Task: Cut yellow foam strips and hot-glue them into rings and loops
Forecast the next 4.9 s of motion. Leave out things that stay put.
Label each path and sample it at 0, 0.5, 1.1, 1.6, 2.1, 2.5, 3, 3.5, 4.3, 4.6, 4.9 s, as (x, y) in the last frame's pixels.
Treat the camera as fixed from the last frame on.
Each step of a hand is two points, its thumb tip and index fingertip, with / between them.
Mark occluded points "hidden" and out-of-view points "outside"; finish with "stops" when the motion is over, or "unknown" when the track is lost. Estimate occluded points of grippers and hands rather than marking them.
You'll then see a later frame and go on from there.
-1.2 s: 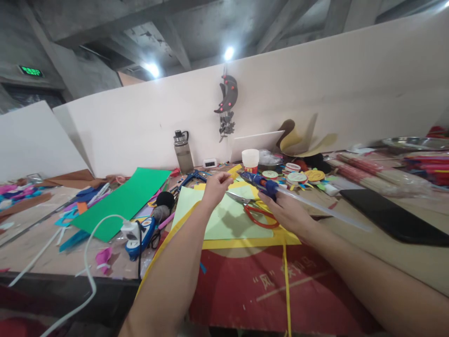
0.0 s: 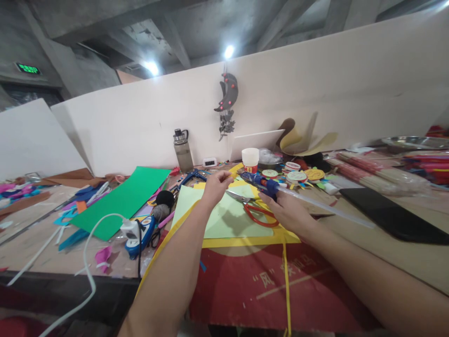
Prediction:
blue hot glue gun: (261, 183) (262, 183) (262, 183) (263, 182) (262, 183) (264, 183) (264, 183) (263, 183) (265, 183) (266, 182) (285, 180)
right hand: (261, 191)/(259, 193) (261, 192)/(259, 193) (261, 192)/(261, 198) (261, 191)/(259, 192) (261, 192)/(260, 193) (262, 191)/(260, 194) (262, 191)/(260, 195) (262, 192)/(260, 196) (262, 192)/(260, 194) (264, 190)/(261, 195) (282, 188)/(280, 185)

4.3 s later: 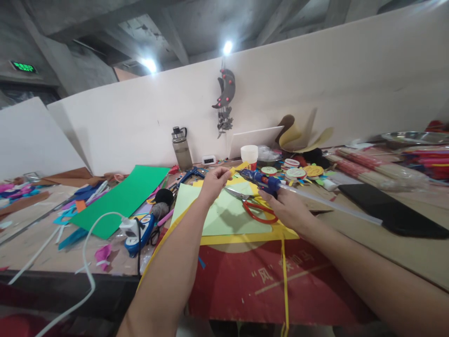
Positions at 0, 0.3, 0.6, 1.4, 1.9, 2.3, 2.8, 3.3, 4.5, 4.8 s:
blue hot glue gun: (263, 180) (264, 179) (283, 177) (315, 200) (337, 214) stops
short yellow foam strip: (239, 168) (237, 172) (232, 169) (233, 167) (241, 167) (222, 170) (234, 178) (236, 180) (239, 170) (240, 165)
left hand: (233, 171)/(232, 175) (235, 174)/(235, 177) (229, 171)/(228, 174) (231, 172)/(231, 174) (216, 164)/(217, 166) (209, 168)/(208, 170) (228, 177)/(229, 178) (234, 180)/(234, 183) (238, 179)/(236, 180) (236, 180)/(240, 179)
right hand: (261, 189)/(258, 191) (262, 187)/(260, 192) (281, 184)/(278, 182) unknown

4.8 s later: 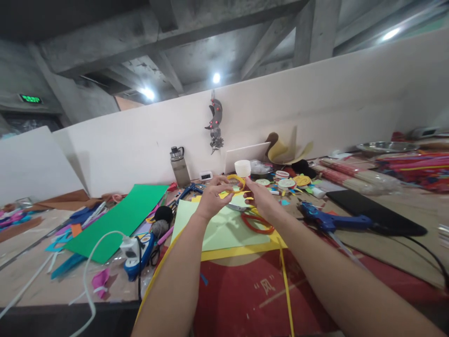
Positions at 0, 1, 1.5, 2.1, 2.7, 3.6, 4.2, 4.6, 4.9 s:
left hand: (233, 193)/(237, 192) (234, 188)/(232, 190) (238, 191)/(238, 192) (237, 188)/(237, 190) (239, 189)/(237, 190) (239, 189)/(237, 191) (239, 188)/(236, 189) (234, 193)/(237, 193) (235, 193)/(239, 181)
right hand: (246, 178)/(242, 185) (236, 189)/(236, 191) (240, 190)/(241, 193) (240, 189)/(241, 194) (239, 190)/(241, 195) (237, 190)/(239, 192) (241, 188)/(240, 190) (238, 187)/(238, 192) (241, 185)/(243, 190)

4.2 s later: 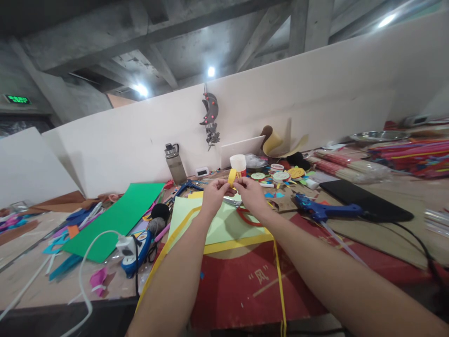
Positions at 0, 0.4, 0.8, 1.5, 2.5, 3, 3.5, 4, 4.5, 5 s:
short yellow foam strip: (232, 176) (227, 174) (233, 173) (232, 175) (222, 179) (233, 180) (240, 189) (244, 192) (244, 192) hidden
long yellow foam strip: (159, 257) (159, 257) (159, 257) (159, 257) (159, 257) (159, 257) (176, 205) (193, 191) (196, 177) (216, 184)
left hand: (232, 183)/(230, 184) (229, 188)/(231, 188) (229, 188)/(233, 176) (235, 187)/(232, 184) (228, 186)/(226, 189) (227, 188)/(224, 184) (204, 189)/(200, 192) (178, 164)/(177, 164) (166, 168)/(166, 168) (204, 181)/(203, 173)
right hand: (235, 183)/(234, 185) (232, 182)/(233, 187) (235, 180)/(237, 184) (238, 179)/(238, 182) (240, 181)/(240, 186) (237, 186)/(234, 189) (238, 191)/(236, 184) (201, 220)/(201, 209) (215, 195)/(221, 200) (229, 183)/(233, 189)

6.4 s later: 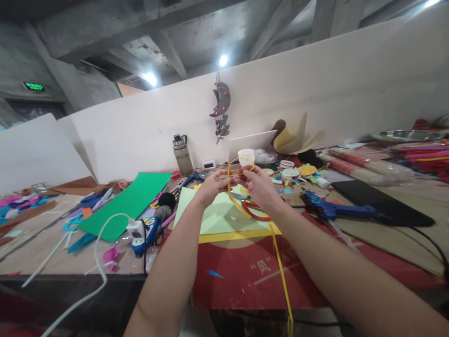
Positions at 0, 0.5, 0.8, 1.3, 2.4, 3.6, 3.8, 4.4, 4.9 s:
short yellow foam strip: hidden hidden hidden hidden hidden hidden hidden (249, 175) (233, 178)
left hand: (233, 179)/(234, 172) (232, 177)/(233, 175) (230, 176)/(230, 178) (230, 174)/(230, 174) (230, 177)/(230, 183) (234, 181)/(234, 186) (232, 181)/(232, 187) (225, 183)/(227, 189) (226, 184)/(228, 190)
right hand: (242, 171)/(245, 169) (237, 175)/(242, 171) (239, 170)/(242, 169) (236, 174)/(242, 174) (239, 173)/(240, 175) (244, 168)/(242, 173) (249, 167)/(247, 173) (247, 181)/(253, 169) (235, 188)/(235, 168)

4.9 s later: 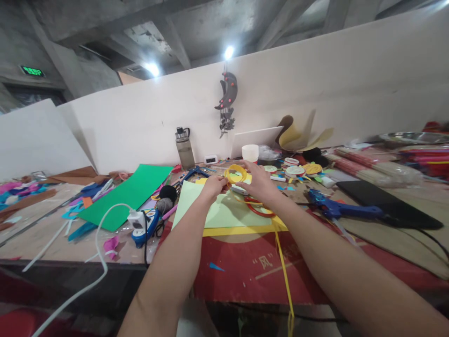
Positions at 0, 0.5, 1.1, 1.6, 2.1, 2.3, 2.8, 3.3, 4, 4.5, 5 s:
short yellow foam strip: (236, 173) (252, 172) hidden hidden hidden hidden hidden hidden hidden hidden hidden
long yellow foam strip: (229, 179) (229, 175) (233, 174) (233, 174) (222, 170) (215, 168) (223, 168) (230, 169) (235, 171) (234, 170) (238, 175)
left hand: (229, 178)/(231, 185) (225, 178)/(227, 182) (232, 173)/(233, 175) (232, 173)/(234, 175) (217, 164)/(221, 165) (209, 160)/(212, 162) (218, 163)/(220, 163) (226, 167)/(228, 167) (232, 172)/(236, 174) (232, 169)/(234, 172) (237, 173)/(237, 178)
right hand: (238, 183)/(239, 162) (249, 179)/(256, 166) (234, 178)/(232, 176) (233, 178)/(232, 178) (239, 176)/(236, 170) (236, 186)/(227, 178) (239, 169)/(236, 179) (238, 175)/(240, 175) (243, 174)/(243, 177) (241, 175)/(241, 178) (246, 166)/(243, 170)

